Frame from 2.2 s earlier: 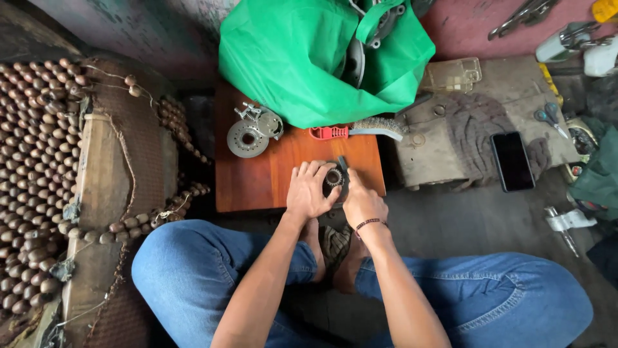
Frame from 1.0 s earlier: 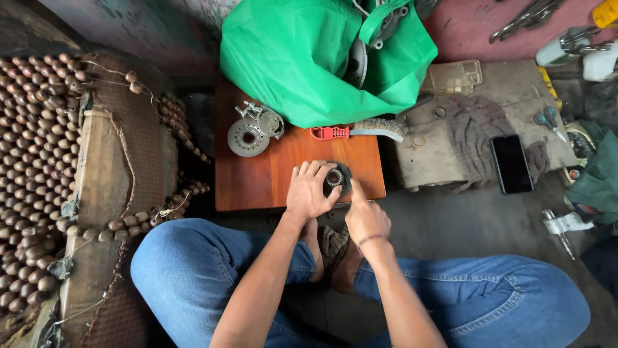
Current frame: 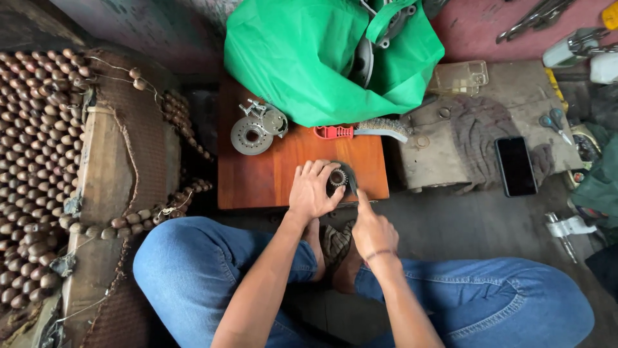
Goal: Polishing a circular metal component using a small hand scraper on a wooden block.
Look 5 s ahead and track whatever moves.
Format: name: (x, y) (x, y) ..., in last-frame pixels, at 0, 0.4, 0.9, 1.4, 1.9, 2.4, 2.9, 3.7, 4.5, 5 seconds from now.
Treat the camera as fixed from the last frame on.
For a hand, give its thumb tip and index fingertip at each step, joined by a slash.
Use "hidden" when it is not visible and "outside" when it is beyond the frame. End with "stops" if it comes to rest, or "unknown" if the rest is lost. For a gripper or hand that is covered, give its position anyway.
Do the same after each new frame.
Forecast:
small dark metal hand scraper: (355, 189) (349, 167) (355, 185) (356, 194) (355, 184) (350, 176) (349, 164) (349, 167) (356, 190) (351, 173)
right hand: (361, 211)/(358, 190) (355, 189)/(353, 172) (361, 207)/(358, 188) (363, 219)/(361, 199) (359, 207)/(357, 187) (356, 198)/(355, 178) (351, 186)/(352, 167) (356, 194)/(355, 172) (363, 212)/(360, 192) (352, 196)/(355, 177)

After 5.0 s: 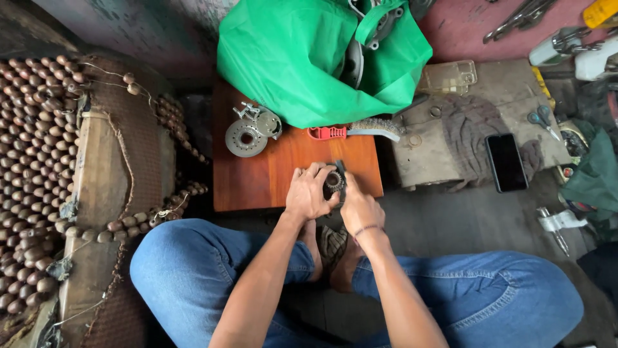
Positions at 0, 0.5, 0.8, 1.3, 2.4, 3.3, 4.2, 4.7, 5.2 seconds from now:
small dark metal hand scraper: (344, 172) (341, 166) (349, 187) (344, 171) (344, 173) (347, 182) (350, 187) (349, 192) (346, 180)
right hand: (346, 194)/(348, 176) (342, 188)/(345, 170) (356, 210)/(354, 191) (347, 194)/(346, 173) (350, 195)/(347, 176) (353, 204)/(350, 184) (355, 211)/(352, 191) (358, 218)/(354, 196) (350, 204)/(347, 181)

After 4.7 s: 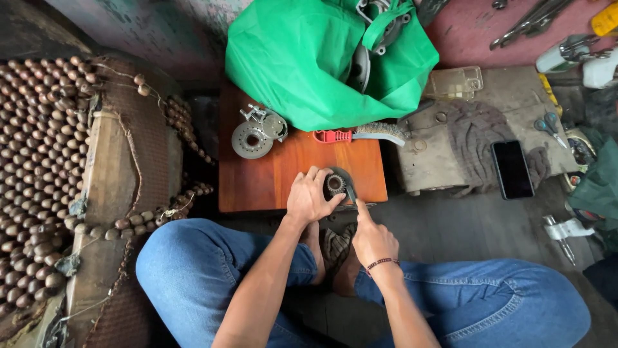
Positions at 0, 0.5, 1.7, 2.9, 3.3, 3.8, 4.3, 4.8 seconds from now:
small dark metal hand scraper: (352, 195) (349, 183) (348, 181) (346, 171) (352, 193) (351, 198) (349, 178) (344, 173)
right hand: (361, 221)/(357, 199) (353, 207)/(350, 184) (354, 204)/(351, 183) (351, 195)/(350, 177) (361, 217)/(358, 196) (363, 227)/(359, 204) (356, 205)/(352, 182) (352, 198)/(350, 178)

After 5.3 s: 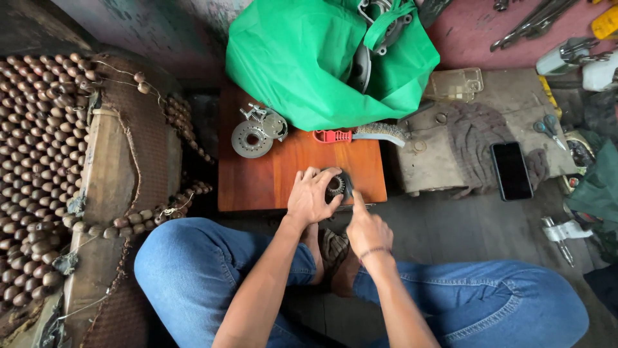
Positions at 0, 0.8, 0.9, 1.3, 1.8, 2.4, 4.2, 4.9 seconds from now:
small dark metal hand scraper: (351, 188) (345, 174) (346, 177) (349, 184) (350, 195) (351, 197) (350, 193) (348, 182)
right hand: (356, 215)/(354, 193) (349, 197)/(350, 178) (349, 201)/(350, 182) (353, 211)/(351, 188) (358, 223)/(355, 201) (361, 225)/(357, 204) (357, 219)/(354, 193) (355, 208)/(354, 184)

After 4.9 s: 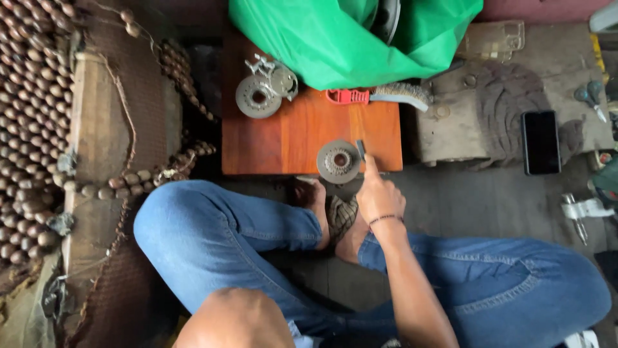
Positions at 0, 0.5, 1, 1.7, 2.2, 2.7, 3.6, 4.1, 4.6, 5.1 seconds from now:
round metal disc with toothed hub: (339, 160) (339, 160) (340, 163) (349, 156) (349, 152) stops
small dark metal hand scraper: (362, 151) (360, 167) (356, 163) (364, 158) (369, 157) (368, 157) (365, 147) (366, 166) (368, 161) (363, 143)
right hand: (368, 179)/(368, 153) (355, 194)/(367, 180) (357, 192)/(359, 166) (371, 183)/(369, 164) (377, 183)/(375, 164) (374, 182)/(373, 164) (368, 172)/(367, 150) (374, 196)/(373, 172) (373, 192)/(373, 167) (370, 171)/(369, 149)

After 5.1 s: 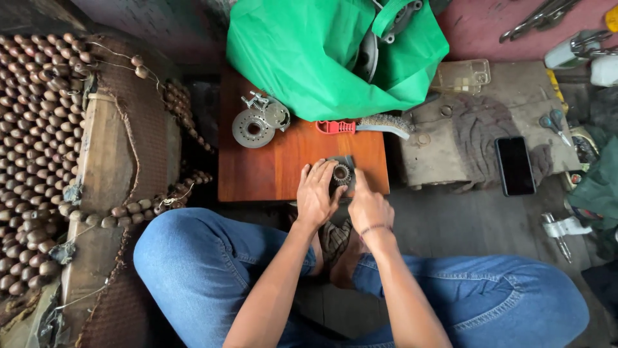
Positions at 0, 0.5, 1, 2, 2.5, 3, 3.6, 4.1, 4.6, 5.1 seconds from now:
small dark metal hand scraper: (351, 166) (352, 162) (358, 179) (358, 180) (355, 165) (356, 165) (358, 170) (358, 187) (357, 188) (360, 168)
right hand: (359, 191)/(357, 172) (359, 185)/(358, 167) (365, 199)/(363, 182) (363, 206)/(362, 185) (363, 190)/(362, 171) (364, 192)/(362, 171) (364, 193)/(363, 174) (365, 214)/(363, 191) (365, 215)/(364, 191) (367, 189)/(364, 173)

